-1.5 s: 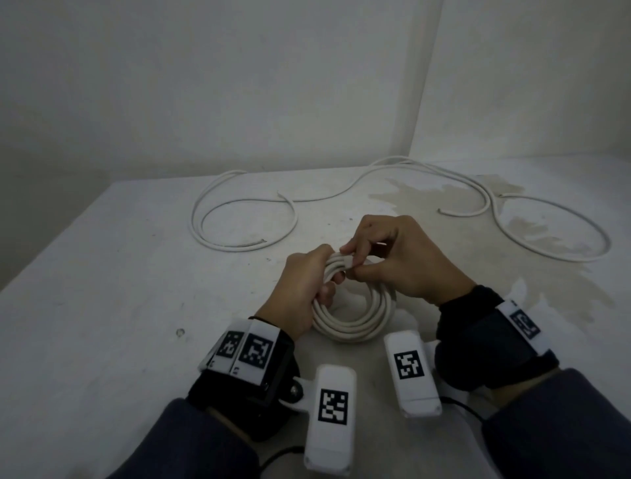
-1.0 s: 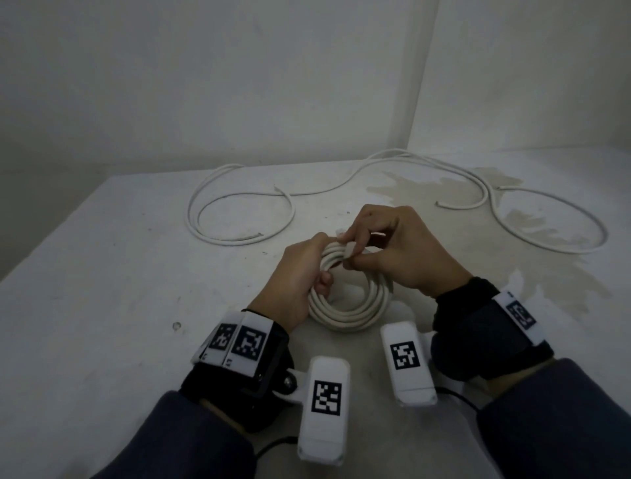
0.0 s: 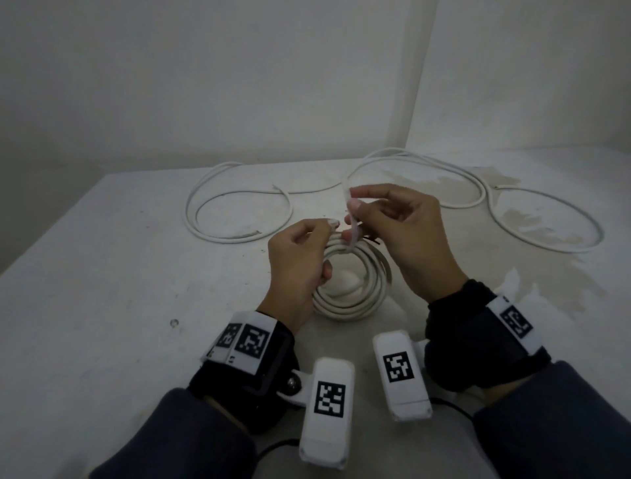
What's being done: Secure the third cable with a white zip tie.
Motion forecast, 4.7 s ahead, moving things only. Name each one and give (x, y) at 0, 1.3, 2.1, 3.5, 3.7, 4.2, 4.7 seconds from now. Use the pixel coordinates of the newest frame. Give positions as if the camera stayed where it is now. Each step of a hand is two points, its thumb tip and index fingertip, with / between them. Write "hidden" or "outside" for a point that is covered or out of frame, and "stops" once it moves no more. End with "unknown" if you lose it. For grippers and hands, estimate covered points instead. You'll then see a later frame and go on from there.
white zip tie: (351, 219) (344, 225) (338, 222) (333, 238) (333, 240) stops
right hand: (354, 203)/(351, 193) (353, 222)/(359, 232) (351, 218)/(345, 222) (336, 246)/(336, 225) (333, 249)/(329, 225) (328, 244)/(325, 220) (326, 242)/(328, 225)

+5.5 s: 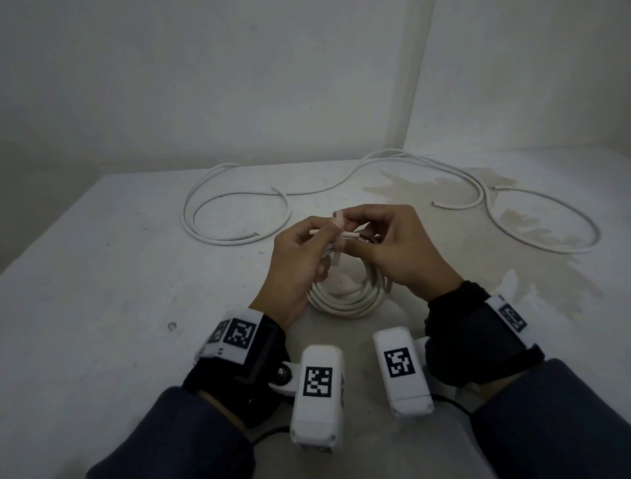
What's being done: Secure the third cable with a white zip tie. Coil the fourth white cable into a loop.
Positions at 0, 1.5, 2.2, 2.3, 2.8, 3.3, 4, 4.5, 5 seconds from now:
coiled white cable: (346, 278) (354, 284) (424, 301) (438, 303) (547, 260) (629, 194) stops
white zip tie: (337, 240) (353, 225) (462, 245) (486, 248) (605, 196) hidden hidden hidden hidden
long white cable: (427, 161) (427, 161) (427, 161) (427, 161) (427, 161) (462, 198) (479, 146) (401, 197) (310, 291)
left hand: (337, 217)/(345, 231) (350, 228)/(350, 247) (466, 246)/(454, 262) (487, 248)/(482, 265) (602, 205)/(598, 219) (512, 231)/(505, 229) (539, 189)/(548, 165) (414, 120)/(415, 123) (299, 150)/(326, 156)
right hand: (334, 243)/(333, 216) (350, 219)/(344, 224) (462, 233)/(457, 238) (487, 233)/(478, 239) (612, 250)/(594, 229) outside (535, 193)/(543, 186) (484, 203)/(536, 229) (518, 276)/(503, 269)

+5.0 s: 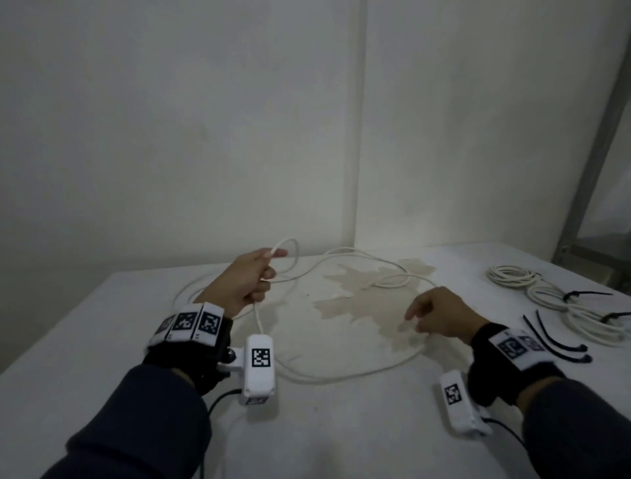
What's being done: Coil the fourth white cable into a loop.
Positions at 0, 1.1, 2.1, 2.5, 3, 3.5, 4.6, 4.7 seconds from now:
long white cable: (281, 363) (349, 346) (264, 344) (274, 334) (284, 362) (310, 325) (295, 300) (294, 300)
left hand: (268, 252)/(286, 255) (313, 356)/(318, 399) (250, 315)/(252, 305) (255, 306)/(253, 292) (293, 317)/(297, 314) (284, 309)/(293, 307) (281, 301)/(281, 301) (284, 300)/(280, 301)
right hand: (423, 331)/(410, 326) (373, 283)/(368, 276) (359, 285)/(353, 286) (357, 281)/(351, 286) (303, 313)/(314, 303) (294, 304)/(295, 298) (296, 306)/(296, 310) (300, 295)/(300, 305)

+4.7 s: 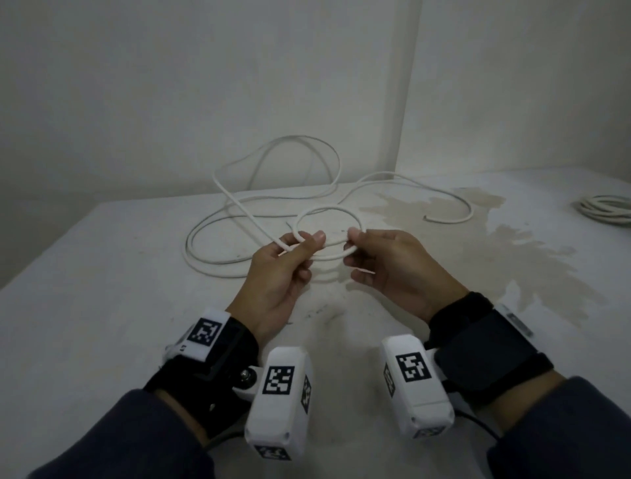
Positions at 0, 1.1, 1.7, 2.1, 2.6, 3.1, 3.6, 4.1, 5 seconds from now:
long white cable: (326, 237) (337, 276) (337, 276) (329, 266) (342, 268) (341, 256) (348, 246) (359, 215) (351, 249)
left hand: (324, 238)/(318, 239) (315, 223)/(331, 223) (347, 234)/(354, 251) (335, 222)/(339, 240) (341, 230)/(333, 247) (344, 214)/(330, 249) (322, 194)/(338, 227) (356, 268)/(361, 267) (322, 226)/(350, 220)
right hand: (345, 231)/(346, 245) (341, 235)/(356, 247) (353, 252)/(364, 232) (338, 257)/(357, 234) (354, 252)/(348, 210) (347, 243)/(366, 236) (354, 203)/(352, 226) (391, 181)/(383, 201) (360, 214)/(362, 214)

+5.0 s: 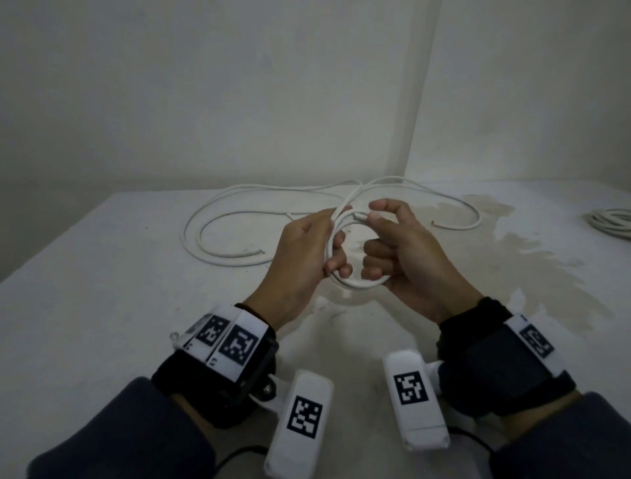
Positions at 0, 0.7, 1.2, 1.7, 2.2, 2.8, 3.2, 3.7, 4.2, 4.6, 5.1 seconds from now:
long white cable: (357, 249) (355, 263) (350, 263) (344, 259) (348, 239) (345, 243) (353, 212) (377, 228) (358, 248) (352, 255) (343, 261)
left hand: (329, 224)/(358, 220) (337, 225)/(354, 250) (347, 215)/(345, 247) (341, 212)/(345, 242) (341, 189)/(335, 225) (327, 194)/(337, 228) (358, 256)/(359, 285) (324, 228)/(315, 217) (329, 222)/(343, 208) (333, 206)/(352, 226) (333, 216)/(349, 236)
right hand: (368, 215)/(370, 214) (358, 227)/(369, 235) (350, 223)/(349, 226) (339, 238)/(342, 220) (353, 224)/(360, 229) (360, 206)/(352, 228) (393, 180)/(377, 199) (407, 201)/(397, 218) (378, 212)/(372, 234) (364, 217)/(363, 221) (354, 223)/(352, 229)

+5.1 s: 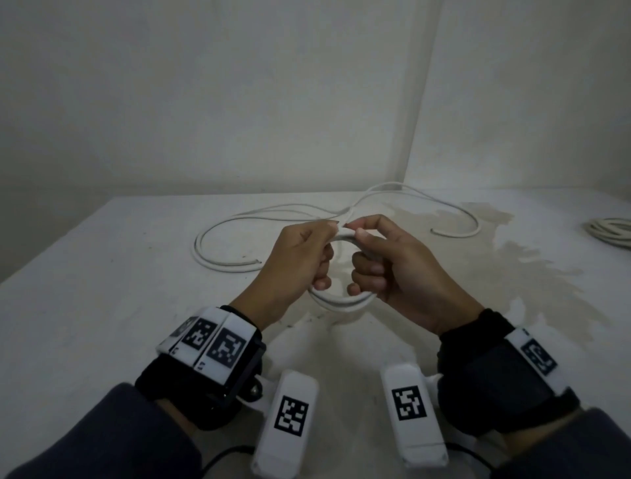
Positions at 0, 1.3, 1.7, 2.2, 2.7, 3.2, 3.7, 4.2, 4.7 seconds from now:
long white cable: (342, 269) (341, 258) (343, 256) (364, 229) (365, 247) (352, 271) (338, 280) (331, 293) (336, 287)
left hand: (332, 223)/(349, 243) (344, 204)/(348, 216) (334, 198)/(346, 215) (360, 271)/(357, 301) (306, 228)/(308, 215) (327, 228)/(350, 241) (330, 221)/(326, 249) (331, 241)/(341, 261) (330, 251)/(334, 249)
right hand: (354, 230)/(352, 236) (348, 241)/(341, 246) (366, 208)/(361, 243) (404, 190)/(398, 221) (396, 208)/(387, 241) (368, 224)/(364, 238) (356, 236)/(364, 249) (347, 253)/(322, 227) (354, 245)/(347, 242)

